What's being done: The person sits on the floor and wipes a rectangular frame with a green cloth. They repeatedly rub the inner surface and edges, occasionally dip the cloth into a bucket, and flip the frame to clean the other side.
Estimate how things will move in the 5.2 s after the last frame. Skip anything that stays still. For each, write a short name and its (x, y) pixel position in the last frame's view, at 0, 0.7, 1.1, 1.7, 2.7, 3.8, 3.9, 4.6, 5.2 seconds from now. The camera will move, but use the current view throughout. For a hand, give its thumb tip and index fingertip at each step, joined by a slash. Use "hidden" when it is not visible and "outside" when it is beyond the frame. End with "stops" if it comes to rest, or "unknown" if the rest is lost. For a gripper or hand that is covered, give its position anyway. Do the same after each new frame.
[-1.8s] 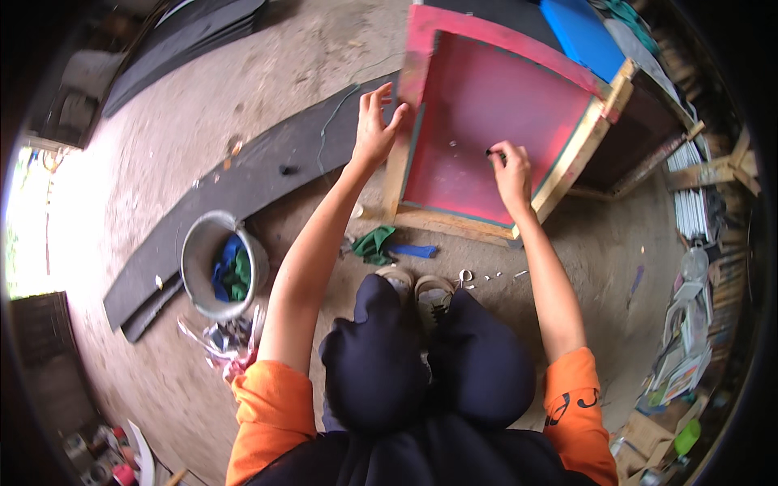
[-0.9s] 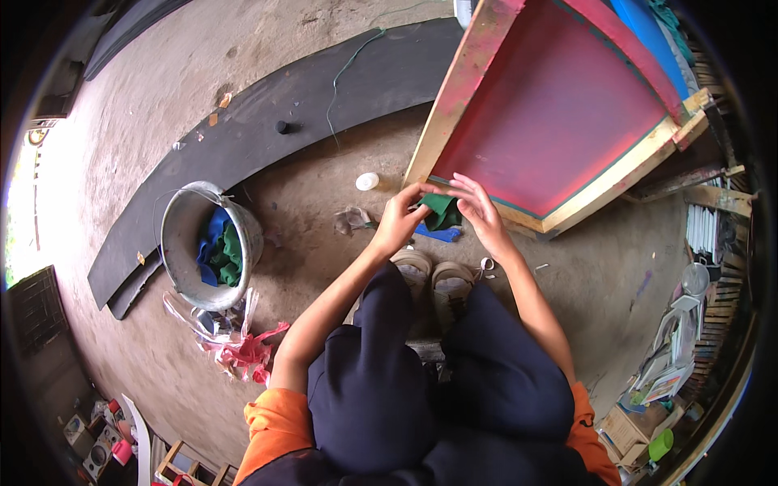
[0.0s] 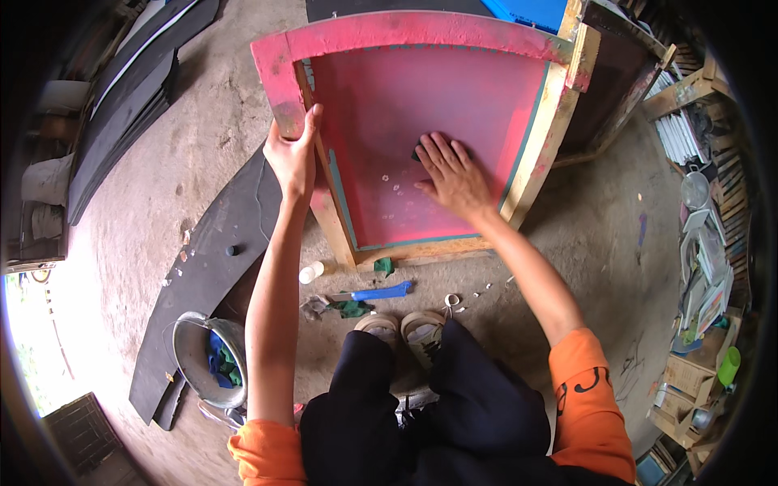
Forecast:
wooden screen-printing frame with pink mesh: (425, 143) (427, 154) (428, 144) (418, 145) (421, 139) (413, 134) (415, 137) (400, 139) (411, 143)
larger green cloth: (419, 153) (473, 123) (520, 123) (382, 166) (462, 184) (480, 194) (481, 186) (474, 126) (404, 120)
left hand: (317, 108)/(305, 117) (312, 145)/(299, 138) (310, 140)/(297, 134) (307, 140)/(292, 133) (300, 143)/(290, 136) (284, 142)/(273, 134) (289, 140)/(279, 134) (282, 148)/(273, 142) (300, 151)/(284, 140)
right hand: (417, 179)/(425, 138) (400, 141)/(476, 119) (466, 120)/(529, 120) (367, 203)/(371, 164) (413, 199)/(460, 177) (440, 188)/(484, 189) (447, 165)/(489, 179) (408, 115)/(474, 123) (400, 156)/(386, 123)

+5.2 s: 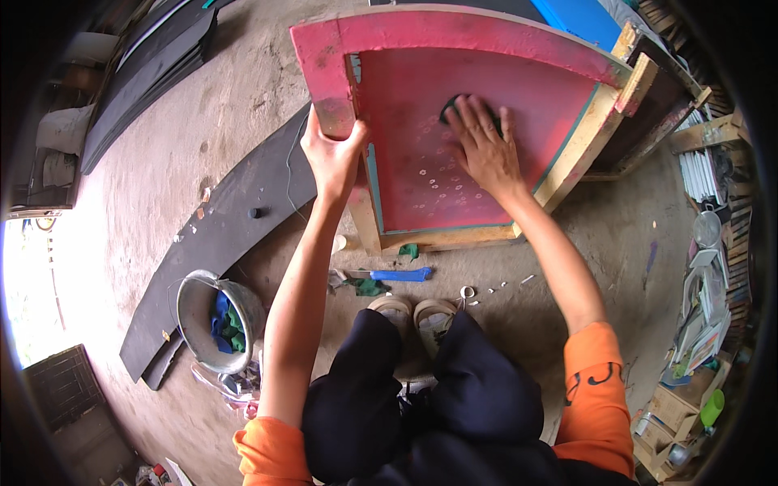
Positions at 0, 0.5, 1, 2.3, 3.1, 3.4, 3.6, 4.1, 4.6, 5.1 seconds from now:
wooden screen-printing frame with pink mesh: (464, 134) (478, 133) (476, 136) (468, 147) (472, 137) (480, 129) (475, 125) (490, 125) (488, 129) (499, 132)
larger green cloth: (462, 111) (456, 144) (459, 131) (549, 96) (430, 168) (433, 148) (415, 224) (422, 224) (377, 275) (379, 278)
left hand: (360, 119)/(344, 106) (373, 128)/(353, 116) (369, 122)/(353, 110) (348, 125)/(333, 108) (320, 110)/(346, 115) (328, 92)/(358, 104) (335, 91)/(354, 96) (383, 152)/(360, 122) (334, 207)/(330, 185) (396, 189)/(385, 152)
right hand: (449, 144)/(443, 110) (454, 172)/(440, 144) (451, 162)/(447, 129) (478, 79)/(537, 80) (430, 196)/(417, 171) (417, 188)/(415, 158) (420, 256)/(412, 234) (431, 232)/(424, 223) (387, 270)/(381, 258) (561, 181)/(590, 181)

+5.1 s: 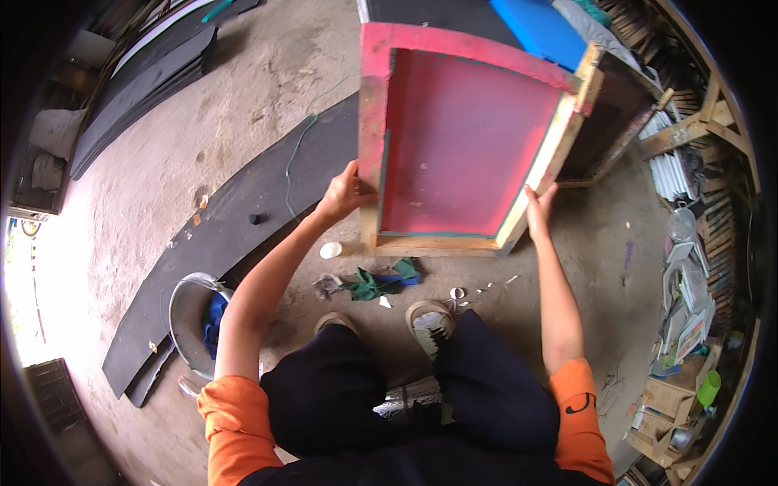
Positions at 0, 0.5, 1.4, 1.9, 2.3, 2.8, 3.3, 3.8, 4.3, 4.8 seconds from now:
wooden screen-printing frame with pink mesh: (468, 142) (542, 92) (587, 119) (575, 108) (579, 121) (463, 113) (442, 150) (441, 147) (428, 151) (449, 158)
left hand: (379, 197)/(368, 165) (383, 136)/(371, 91) (520, 127)/(450, 84) (576, 227)/(556, 142) (312, 50)/(290, 62) (319, 100)/(333, 115) (329, 144)/(339, 156) (341, 135)/(343, 144) (331, 138)/(338, 151) (362, 149)/(365, 161)
right hand: (525, 183)/(552, 181) (654, 142)/(662, 134) (626, 52)/(520, 0) (614, 111)/(586, 92) unknown

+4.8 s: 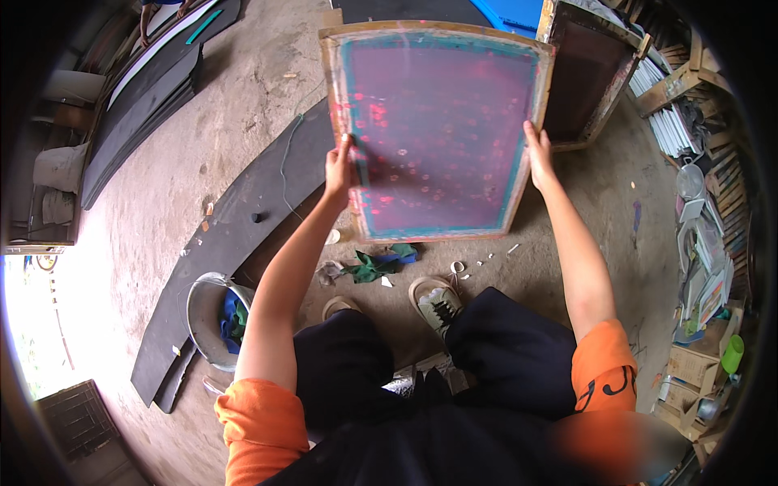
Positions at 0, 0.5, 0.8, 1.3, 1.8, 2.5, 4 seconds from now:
wooden screen-printing frame with pink mesh: (435, 134) (450, 138) (448, 138) (451, 130) stops
small green cloth: (402, 250) (402, 250) (402, 250) (402, 250) (402, 250) (389, 236) (369, 208)
small white plastic bottle: (333, 237) (333, 237) (333, 237) (333, 237) (333, 237) (333, 237) (347, 223)
left hand: (349, 137)/(356, 148) (367, 140)/(369, 152) (362, 137)/(365, 148) (342, 152)/(333, 157) (340, 256)/(327, 249) (358, 257)/(355, 247) (355, 235)/(345, 216)
right hand: (526, 121)/(532, 125) (536, 117)/(547, 123) (528, 125)/(545, 119) (517, 139)/(522, 119) (436, 266)/(423, 260) (398, 239)/(396, 232) (377, 209)/(369, 202)

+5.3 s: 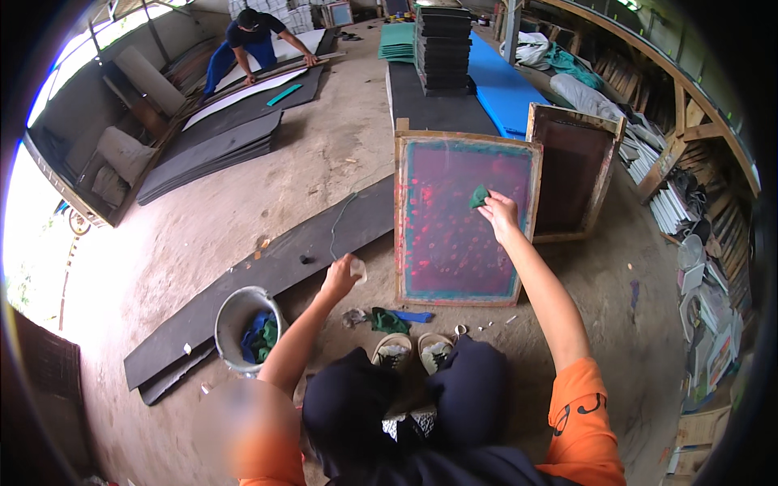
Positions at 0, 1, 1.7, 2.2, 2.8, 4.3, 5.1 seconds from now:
small green cloth: (479, 197) (455, 189) (464, 189) (461, 199) (475, 186) (451, 179) (457, 165)
small white plastic bottle: (357, 270) (372, 288) (372, 279) hidden hidden hidden hidden
left hand: (360, 276)/(354, 260) (364, 300)/(369, 285) (395, 189)/(392, 191) (401, 192)/(396, 193) stops
right hand: (485, 198)/(482, 190) (455, 220)/(454, 192) (459, 204)/(455, 192) (464, 216)/(455, 201) (470, 206)/(465, 189) (439, 209)/(443, 183) (442, 195)/(454, 168)

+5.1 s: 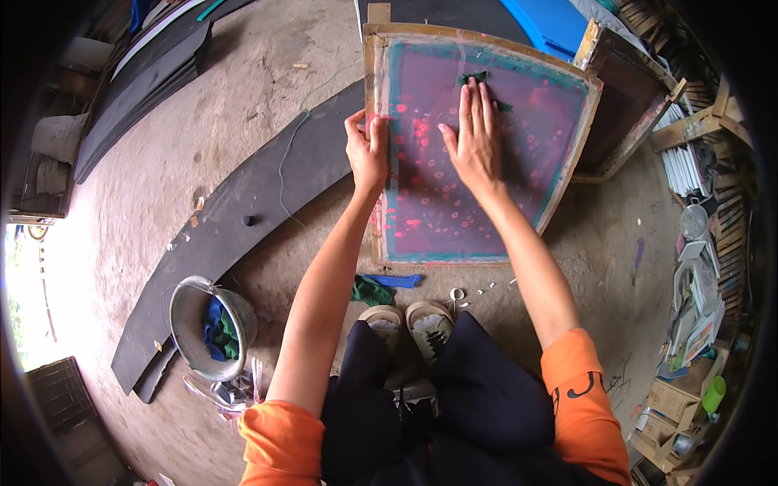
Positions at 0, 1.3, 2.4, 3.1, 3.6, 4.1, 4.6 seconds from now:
small green cloth: (474, 81) (452, 99) (426, 169) (431, 103) (450, 117) (463, 138) (459, 175)
left hand: (378, 118)/(368, 116) (383, 117)/(370, 114) (379, 116)/(368, 117) (374, 115)/(366, 116) (371, 120)/(361, 120) (374, 119)/(364, 122) (396, 141)/(368, 127)
right hand: (444, 124)/(467, 86) (437, 120)/(429, 110) (442, 200)/(424, 164) (426, 150)/(410, 103) (454, 163)/(442, 116) (454, 182)/(455, 137) (452, 214)/(449, 175)

